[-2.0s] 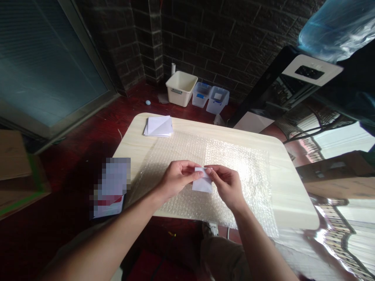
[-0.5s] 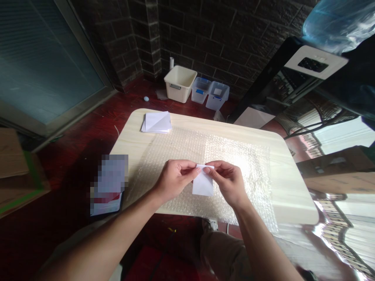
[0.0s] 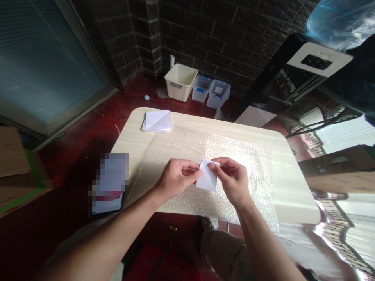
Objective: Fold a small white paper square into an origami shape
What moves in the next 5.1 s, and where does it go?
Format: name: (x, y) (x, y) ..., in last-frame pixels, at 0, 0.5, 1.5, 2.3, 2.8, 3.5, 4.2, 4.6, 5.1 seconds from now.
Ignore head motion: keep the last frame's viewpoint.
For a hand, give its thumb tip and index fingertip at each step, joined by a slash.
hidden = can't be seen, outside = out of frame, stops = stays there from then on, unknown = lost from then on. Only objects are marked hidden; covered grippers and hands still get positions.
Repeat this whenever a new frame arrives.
small folded white paper: (207, 176) (201, 184) (202, 184) (198, 175) (198, 176) (199, 181) (196, 176) (194, 171) (198, 173)
left hand: (206, 177)/(205, 171) (201, 174)/(200, 182) (207, 174)/(205, 176) (203, 167)/(201, 167) (202, 167)/(200, 171) (203, 172)/(203, 176) (201, 164)/(199, 169) (198, 161)/(196, 164) (201, 164)/(199, 168)
right hand: (210, 165)/(211, 164) (203, 173)/(203, 172) (208, 169)/(207, 172) (206, 169)/(206, 173) (204, 171)/(203, 175) (205, 169)/(205, 175) (203, 167)/(200, 177) (202, 167)/(203, 184) (205, 163)/(202, 175)

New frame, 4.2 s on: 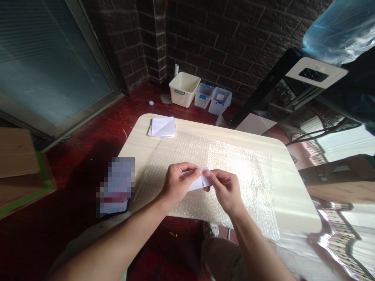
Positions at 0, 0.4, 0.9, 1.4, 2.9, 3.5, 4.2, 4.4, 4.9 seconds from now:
small folded white paper: (199, 181) (197, 176) (200, 178) (199, 175) (205, 173) (206, 176) stops
right hand: (206, 172)/(202, 182) (205, 172)/(206, 189) (208, 169)/(204, 180) (201, 176)/(203, 188) (208, 172)/(209, 177) (208, 173)/(203, 169) (210, 173)/(204, 167) (209, 175)/(203, 171) (213, 174)/(205, 166)

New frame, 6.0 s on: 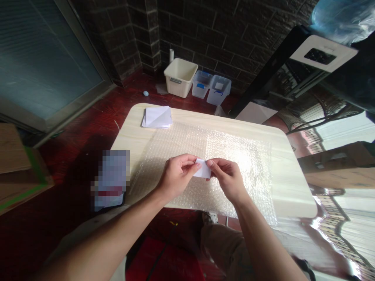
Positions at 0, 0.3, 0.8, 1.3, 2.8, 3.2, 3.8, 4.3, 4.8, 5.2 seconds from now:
small folded white paper: (202, 169) (203, 170) (202, 166) (201, 170) (201, 177) (201, 176) (203, 173) stops
left hand: (203, 165)/(203, 163) (205, 166)/(203, 163) (204, 162)/(200, 160) (205, 165)/(205, 165) (197, 172)/(196, 178) (203, 169)/(199, 160) (207, 169)/(199, 157) (204, 167)/(197, 161) (204, 165)/(196, 156) (203, 165)/(194, 158)
right hand: (207, 162)/(202, 167) (207, 160)/(202, 168) (206, 164)/(205, 171) (205, 165)/(203, 171) (206, 175)/(201, 180) (206, 171)/(204, 174) stops

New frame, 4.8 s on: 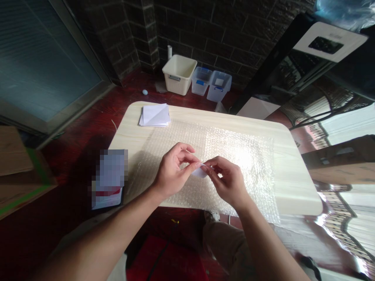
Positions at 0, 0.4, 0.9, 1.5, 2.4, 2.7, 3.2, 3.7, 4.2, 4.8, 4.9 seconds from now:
left hand: (203, 163)/(194, 154) (201, 163)/(192, 156) (204, 162)/(203, 166) (202, 160)/(201, 166) (207, 166)/(203, 171) (206, 165)/(205, 166) (202, 163)/(201, 165) (204, 163)/(203, 168) stops
right hand: (204, 168)/(203, 170) (203, 167)/(202, 170) (202, 166)/(202, 166) (202, 165)/(202, 166) (205, 159)/(207, 166) (203, 162)/(204, 168) (204, 163)/(206, 172) (206, 161)/(205, 168) stops

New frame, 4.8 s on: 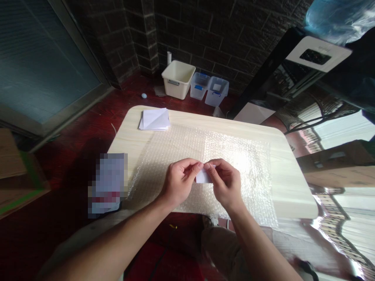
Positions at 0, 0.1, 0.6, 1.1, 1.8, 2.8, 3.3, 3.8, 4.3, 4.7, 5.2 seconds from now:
small folded white paper: (203, 174) (202, 174) (202, 173) (206, 168) (200, 165) (202, 161) (202, 167) (200, 166) (198, 160) (197, 161) (194, 165)
left hand: (204, 164)/(204, 171) (203, 163)/(203, 172) (202, 162)/(202, 173) (207, 166)/(205, 170) (199, 161)/(197, 168) (202, 162)/(198, 169) (201, 164)/(202, 169) (201, 169)/(192, 174) (191, 156)/(191, 149) (194, 160)/(193, 154) (195, 158)/(192, 149)
right hand: (206, 165)/(206, 170) (205, 164)/(205, 170) (207, 161)/(207, 172) (213, 157)/(210, 168) (203, 165)/(203, 175) (209, 160)/(206, 161) (204, 165)/(202, 161) (202, 168)/(204, 168) (206, 162)/(206, 164) (206, 162)/(204, 166) (201, 166)/(200, 170)

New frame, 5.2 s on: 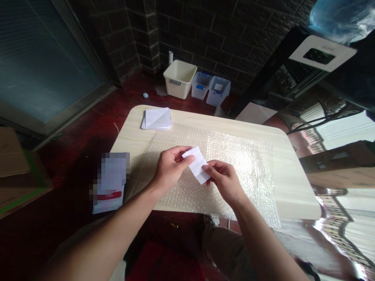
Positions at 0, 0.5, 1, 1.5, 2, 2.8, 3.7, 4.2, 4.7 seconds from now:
small folded white paper: (197, 165) (195, 157) (195, 156) (197, 156) (199, 156) (196, 157) stops
left hand: (198, 158)/(195, 149) (198, 156)/(198, 159) (198, 155)/(200, 159) (197, 153)/(201, 159) (204, 161)/(206, 164) (195, 154)/(199, 159) (199, 157)/(202, 162) stops
right hand: (204, 165)/(202, 169) (206, 173)/(201, 161) (205, 170)/(201, 169) (206, 168)/(203, 171) (205, 169)/(202, 171) (205, 171)/(199, 167) (203, 171)/(199, 169) (203, 171)/(200, 169) (205, 170)/(205, 173)

